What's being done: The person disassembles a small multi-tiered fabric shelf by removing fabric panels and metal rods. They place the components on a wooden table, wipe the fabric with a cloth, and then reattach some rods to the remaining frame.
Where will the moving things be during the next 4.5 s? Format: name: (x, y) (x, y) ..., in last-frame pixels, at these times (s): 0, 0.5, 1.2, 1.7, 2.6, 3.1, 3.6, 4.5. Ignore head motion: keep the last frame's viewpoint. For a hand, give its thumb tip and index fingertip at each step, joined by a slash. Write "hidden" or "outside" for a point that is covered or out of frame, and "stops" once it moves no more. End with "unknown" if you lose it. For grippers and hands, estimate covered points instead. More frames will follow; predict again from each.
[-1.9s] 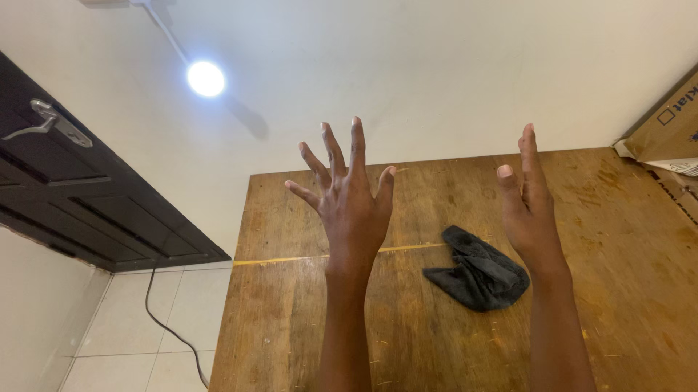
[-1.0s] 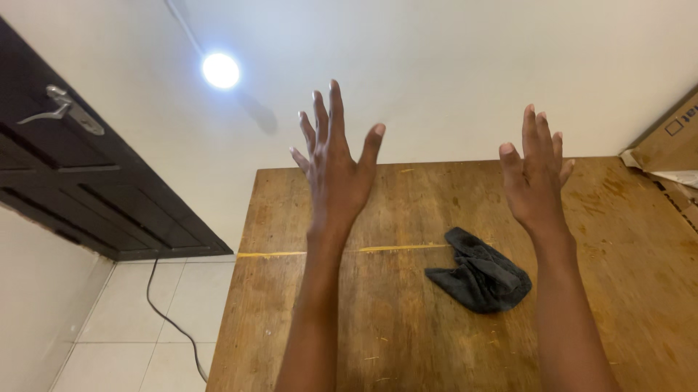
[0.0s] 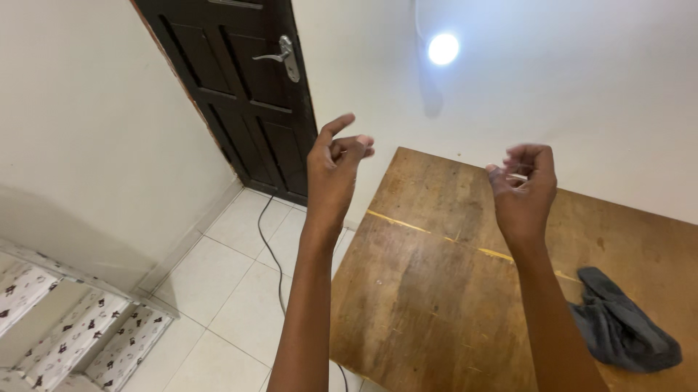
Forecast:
left hand: (364, 142)/(351, 123) (210, 191)/(209, 190) (79, 250)/(7, 235) outside outside outside outside outside
right hand: (491, 167)/(512, 158) (371, 186)/(385, 183) (177, 214)/(200, 163) (14, 204)/(31, 155) outside outside outside outside

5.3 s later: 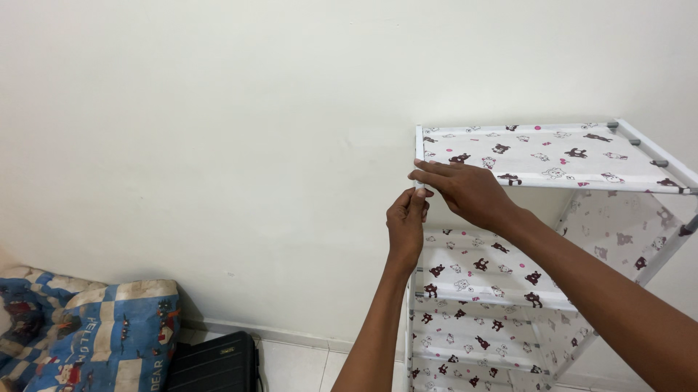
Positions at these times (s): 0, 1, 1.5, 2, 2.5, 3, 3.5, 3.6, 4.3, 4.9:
bear-print fabric shelf panel with rods: (537, 156) (537, 156) (537, 156) (537, 156) (577, 164) (587, 158) (578, 158) (581, 158) (611, 157) (548, 155)
white plastic side bracket: (420, 150) (420, 150) (420, 150) (420, 150) (446, 167) (460, 161) (459, 161) (461, 161) (483, 168) (448, 160)
left hand: (421, 188)/(434, 199) (444, 166)/(433, 153) outside (697, 221)/outside (664, 186)/(661, 196) (675, 187)/(677, 201) (671, 185)/(673, 198) (671, 182)/(681, 198) (677, 207)/outside (624, 188)/(650, 168)
right hand: (443, 187)/(416, 176) (475, 187)/(472, 150) outside outside/(691, 234) (683, 225)/(669, 219) (688, 225)/(676, 220) stops

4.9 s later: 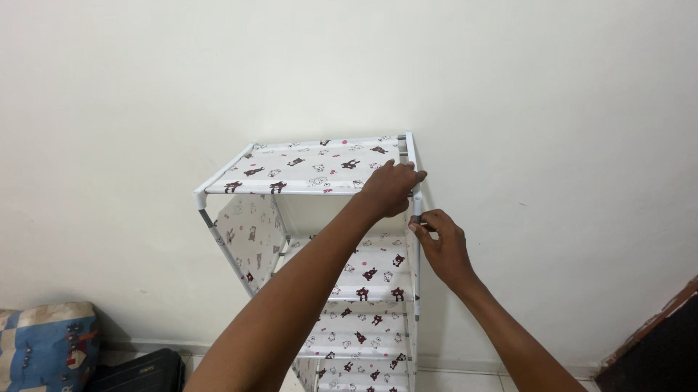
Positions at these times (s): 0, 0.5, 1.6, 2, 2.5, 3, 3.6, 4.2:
bear-print fabric shelf panel with rods: (318, 166) (299, 149) (325, 174) (308, 175) (297, 177) (298, 178) (324, 211) (324, 211)
white plastic side bracket: (226, 168) (209, 165) (230, 175) (218, 167) (218, 165) (220, 175) (215, 185) (215, 185)
left hand: (398, 194)/(417, 178) (402, 141)/(420, 136) (412, 131)/(407, 130) (417, 145)/(407, 151) (404, 145)/(395, 147) (395, 118)/(378, 126) (323, 152)/(318, 148) (217, 162)/(211, 157)
right hand: (411, 224)/(412, 221) (412, 219)/(412, 217) (436, 164)/(432, 157) (410, 158)/(408, 161) (408, 159)/(406, 156) (394, 164)/(394, 164) (401, 135)/(393, 125) (264, 153)/(264, 142)

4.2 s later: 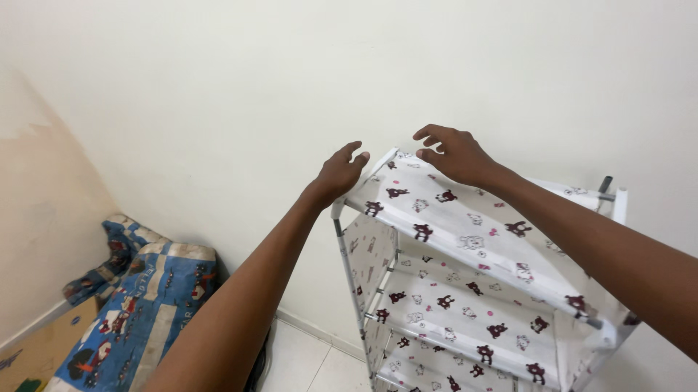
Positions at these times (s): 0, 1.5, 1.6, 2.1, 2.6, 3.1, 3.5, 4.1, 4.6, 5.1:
bear-print fabric shelf panel with rods: (480, 229) (541, 239) (543, 237) (526, 230) (527, 212) (477, 176) (530, 227) outside hidden hidden
white plastic side bracket: (370, 173) (416, 198) (420, 199) (416, 191) (414, 171) (376, 136) (396, 154) (646, 324) hidden hidden
left hand: (367, 154)/(357, 145) (434, 173)/(446, 176) (433, 172)/(445, 174) (437, 167)/(447, 181) (439, 154)/(445, 159) (408, 126)/(423, 125) (412, 130)/(433, 132) (602, 332)/(634, 301) unknown
right hand: (418, 154)/(418, 141) (430, 163)/(446, 177) (432, 164)/(444, 176) (433, 150)/(448, 165) (447, 131)/(458, 146) (577, 158)/(637, 149) (686, 335)/(685, 335) unknown

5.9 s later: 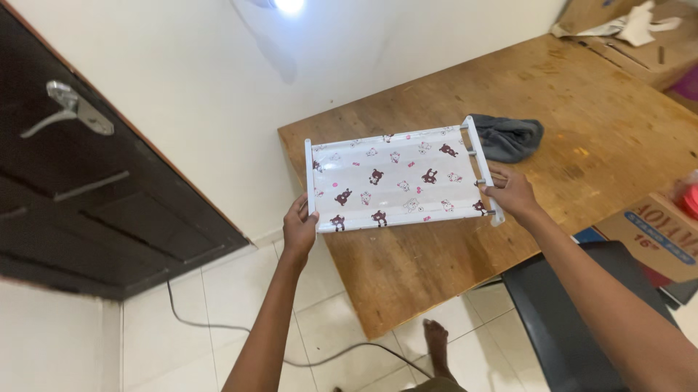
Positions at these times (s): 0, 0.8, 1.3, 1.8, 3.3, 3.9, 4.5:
bear-print fabric shelf panel with rods: (395, 180) (390, 180) (388, 179) (408, 176) (415, 170) (417, 165) (416, 163)
white plastic side bracket: (310, 181) (327, 210) (326, 207) (348, 204) (351, 201) (353, 195) (351, 192)
left hand: (314, 213)/(306, 194) (343, 228)/(329, 217) (339, 218)/(324, 213) (341, 172)/(335, 174) (343, 186)/(343, 185) (352, 175)/(352, 177) (354, 172)/(341, 172)
right hand: (483, 190)/(486, 168) (456, 172)/(452, 161) (454, 168)/(451, 155) (370, 155)/(364, 144) (354, 179)/(349, 176) (352, 175)/(352, 171) (354, 175)/(351, 170)

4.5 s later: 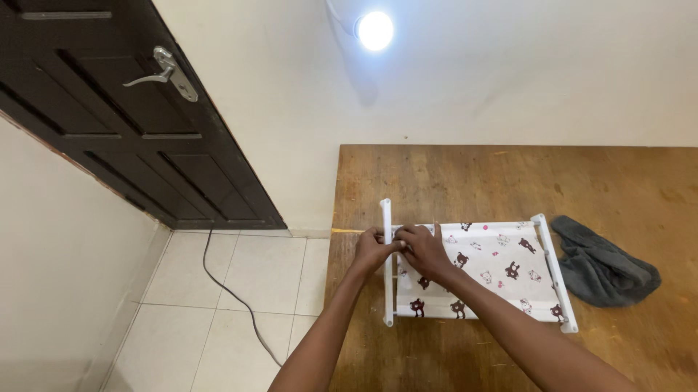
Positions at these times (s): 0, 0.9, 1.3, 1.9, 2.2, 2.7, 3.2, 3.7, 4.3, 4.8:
bear-print fabric shelf panel with rods: (476, 270) (471, 267) (472, 266) (462, 255) (469, 252) (464, 248) (460, 247) (461, 245) stops
white plastic side bracket: (388, 262) (387, 255) (390, 253) (381, 246) (389, 246) (387, 228) (383, 239) (381, 227) (422, 193) (413, 174)
left hand: (402, 243)/(390, 235) (395, 269)/(388, 267) (396, 268)/(392, 265) (397, 268)/(391, 265) (390, 293)/(388, 279) (390, 278)/(388, 269) (396, 281)/(393, 273) (384, 263)/(380, 261) (372, 207)/(376, 216) (367, 169)/(369, 175)
right hand: (399, 248)/(399, 240) (395, 270)/(394, 265) (395, 268)/(397, 264) (399, 269)/(398, 263) (399, 269)/(396, 260) (399, 285)/(391, 274) (404, 283)/(392, 272) (399, 289)/(390, 279) (456, 178)/(468, 159) (451, 180)/(462, 174)

